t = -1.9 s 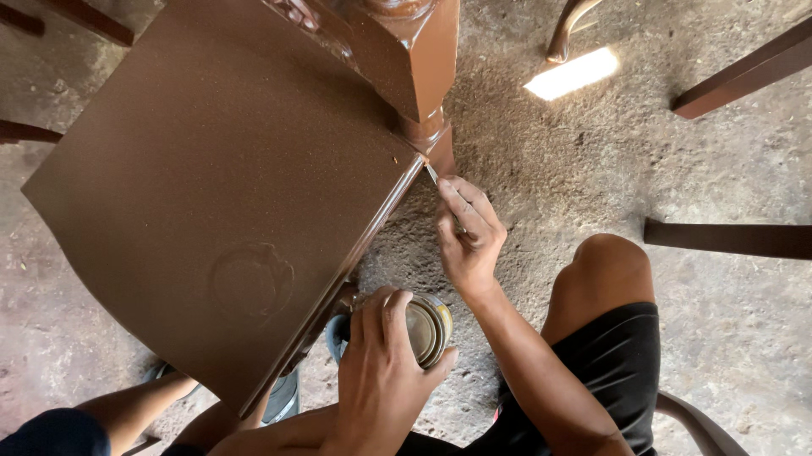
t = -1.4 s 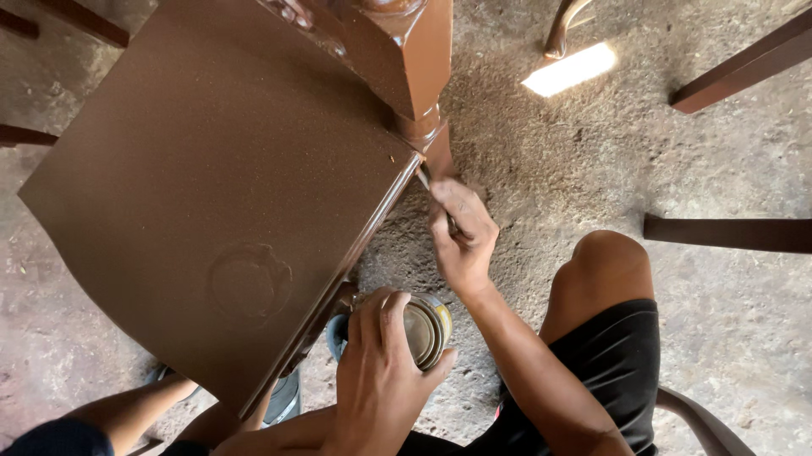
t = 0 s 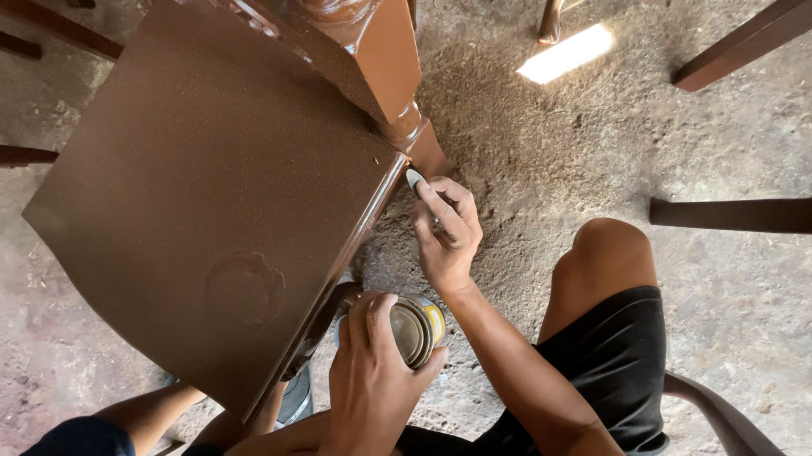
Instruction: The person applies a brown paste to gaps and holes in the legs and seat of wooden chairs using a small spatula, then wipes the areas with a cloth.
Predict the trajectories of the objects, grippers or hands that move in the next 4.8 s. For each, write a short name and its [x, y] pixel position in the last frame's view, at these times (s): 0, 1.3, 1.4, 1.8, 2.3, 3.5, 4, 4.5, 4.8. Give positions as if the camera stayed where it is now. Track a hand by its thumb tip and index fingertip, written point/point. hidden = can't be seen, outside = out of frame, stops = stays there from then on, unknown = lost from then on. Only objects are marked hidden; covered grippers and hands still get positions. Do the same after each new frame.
small metal spatula: [424, 195] [423, 195] [423, 195] [425, 195] [424, 198] [428, 194] [428, 192] [422, 183] [386, 174]
yellow can of brown paste: [417, 329] [417, 330] [418, 329] [419, 328] [420, 325] [415, 320] [413, 319] stops
round metal can lid: [405, 333] [403, 334] [404, 333] [405, 330] [406, 327] [403, 322] [405, 319] stops
left hand: [439, 351]/[384, 290] [439, 353]/[385, 286] [441, 352]/[385, 286] [441, 348]/[388, 288] [444, 346]/[389, 287] [442, 342]/[383, 282] [442, 339]/[384, 276] stops
right hand: [419, 204]/[421, 186] [420, 204]/[418, 183] [418, 206]/[416, 184] [421, 207]/[419, 185] [419, 206]/[417, 185] [425, 200]/[421, 183] [427, 201]/[422, 185] [449, 191]/[417, 184] [412, 185]/[380, 170]

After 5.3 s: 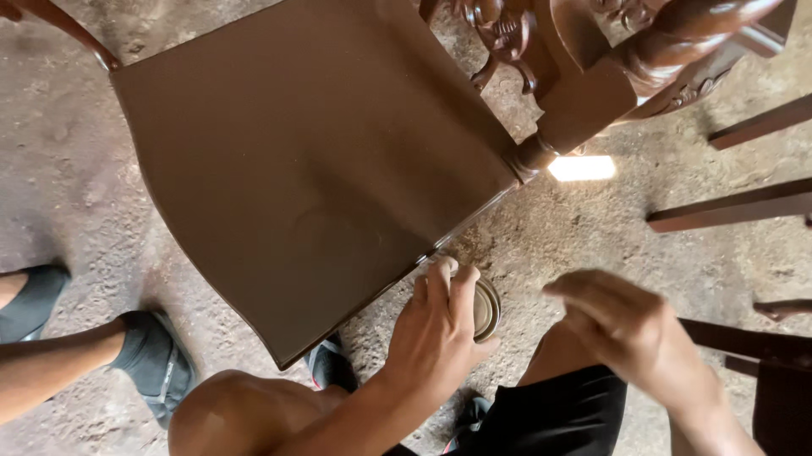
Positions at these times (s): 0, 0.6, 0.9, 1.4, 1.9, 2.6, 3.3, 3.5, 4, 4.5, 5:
small metal spatula: [558, 298] [611, 286] [570, 315] [592, 294] [594, 280] [593, 311] outside [809, 13] [810, 104] [785, 153] [800, 129]
yellow can of brown paste: [478, 309] [490, 313] [537, 329] [549, 290] [554, 269] [534, 323] [391, 310] [396, 310] [341, 235] [329, 197] [313, 153]
round metal can lid: [477, 309] [485, 310] [538, 331] [557, 290] [563, 267] [533, 325] [361, 302] [369, 303] [308, 209] [299, 165] [283, 115]
brown wooden chair with twisted posts and ring-marked seat: [313, 165] [313, 165] [313, 165] [313, 165] [313, 165] [313, 165] [372, 130] [385, 133] [412, 72] [429, 46] [444, 33]
left hand: [495, 345]/[469, 271] [507, 338]/[478, 271] [553, 357]/[550, 294] [418, 370]/[367, 333] [376, 396]/[318, 360] [565, 364]/[535, 288] [407, 343]/[379, 286] [406, 340]/[384, 284] [336, 247]/[325, 220] [319, 203]/[315, 176] [308, 167]/[311, 149]
right hand: [572, 296]/[549, 292] [602, 305]/[598, 276] [573, 327]/[526, 282] [602, 282]/[551, 264] [600, 267]/[566, 277] [590, 324]/[555, 276] outside [703, 30]/outside [716, 101]/[800, 32] [692, 128]/[776, 78] [691, 110]/[783, 74]

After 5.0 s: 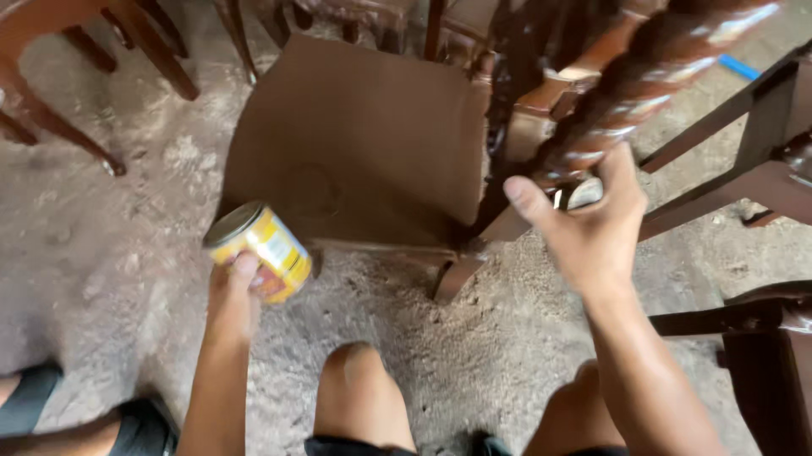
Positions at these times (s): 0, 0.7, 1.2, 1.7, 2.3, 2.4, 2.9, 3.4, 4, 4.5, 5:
small metal spatula: [584, 194] [590, 276] [624, 316] [687, 443] [607, 407] [591, 409] [482, 383] [487, 384] outside outside outside
yellow can of brown paste: [261, 252] [377, 361] [506, 412] [564, 437] [532, 402] [520, 397] [467, 410] [456, 407] [497, 421] [554, 454] outside
round metal can lid: [233, 224] [373, 338] [507, 396] [567, 421] [532, 402] [520, 397] [466, 409] [455, 407] [490, 422] outside outside
brown wooden chair with twisted posts and ring-marked seat: [362, 149] [368, 183] [367, 207] [355, 251] stops
left hand: [255, 265]/[261, 249] [392, 378]/[364, 331] [522, 450]/[495, 355] outside/[576, 402] [517, 423]/[558, 382] [501, 423]/[533, 385] [458, 419]/[474, 386] [450, 429]/[465, 382] [494, 444]/[495, 397] outside/[560, 451] outside
right hand: [514, 189]/[562, 160] [540, 268]/[581, 240] [563, 320]/[595, 287] [648, 449]/[680, 403] [599, 418]/[597, 403] [591, 413]/[590, 400] [499, 394]/[492, 381] [492, 399]/[480, 389] outside [565, 434]/[534, 427] outside

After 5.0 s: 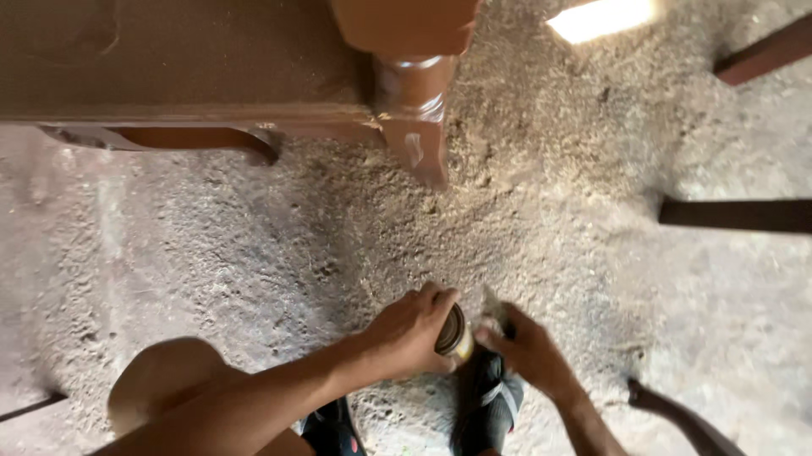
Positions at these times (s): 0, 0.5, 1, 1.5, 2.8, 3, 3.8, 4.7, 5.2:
small metal spatula: [497, 314] [507, 315] [462, 246] [439, 220] [431, 230] [442, 212] [458, 200] [454, 195] [446, 209]
yellow can of brown paste: [454, 334] [418, 303] [393, 275] [382, 270] [368, 256] [391, 229] [410, 218] [421, 233] [415, 233]
round metal can lid: [448, 329] [419, 304] [389, 272] [376, 264] [359, 296] [392, 252] [411, 239] [420, 233] [359, 248]
brown wooden chair with twisted posts and ring-marked seat: [190, 38] [190, 38] [190, 38] [190, 38] [190, 38] [190, 38] outside outside outside
left hand: [447, 369]/[452, 290] [402, 324]/[427, 277] [392, 300]/[396, 234] [389, 291]/[381, 237] [371, 304]/[334, 242] [367, 309]/[326, 247] [395, 326]/[375, 264] [435, 282]/[410, 206] [409, 319]/[358, 190]
right hand: [478, 331]/[485, 316] [490, 338]/[522, 303] [446, 240]/[456, 223] [422, 224]/[482, 199] [421, 258]/[401, 203] [442, 225]/[390, 206] [465, 216]/[422, 201] [441, 232]/[420, 205] [454, 245]/[405, 212]

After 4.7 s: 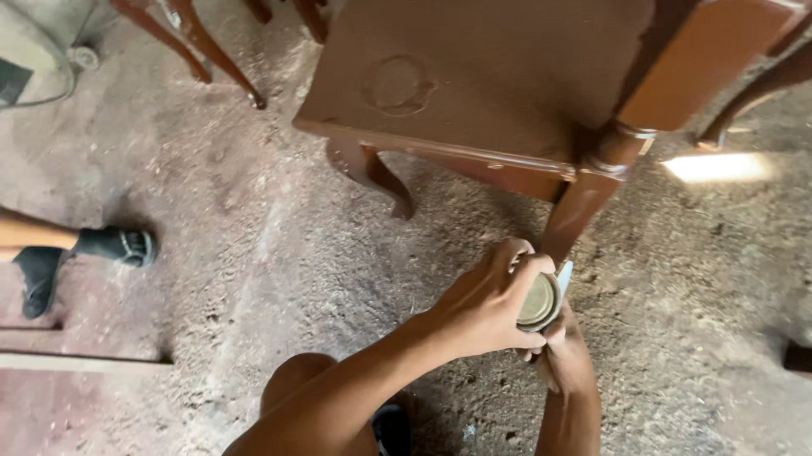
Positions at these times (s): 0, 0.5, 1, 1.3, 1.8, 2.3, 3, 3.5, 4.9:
small metal spatula: [563, 281] [564, 283] [564, 286] [535, 298] [620, 323] [564, 316] [560, 318] [586, 309] [639, 183]
yellow can of brown paste: [535, 300] [549, 284] [510, 255] [482, 246] [503, 257] [520, 287] [522, 289] [520, 272] [526, 240]
round metal can lid: [534, 300] [508, 280] [500, 262] [468, 256] [468, 263] [478, 296] [482, 302] [480, 278] [490, 248]
left hand: [548, 339]/[543, 267] [533, 352]/[524, 234] [516, 294]/[497, 218] [490, 290]/[467, 211] [496, 295]/[481, 219] [499, 335]/[513, 258] [502, 338]/[519, 266] [511, 318]/[509, 241] [541, 284]/[503, 212]
right hand: [549, 307]/[528, 286] [577, 303]/[529, 277] [558, 295]/[549, 295] [552, 323]/[540, 297] [629, 338]/[644, 325] [581, 329]/[581, 326] [543, 309]/[556, 301] [619, 326]/[629, 314] [657, 199]/[622, 173]

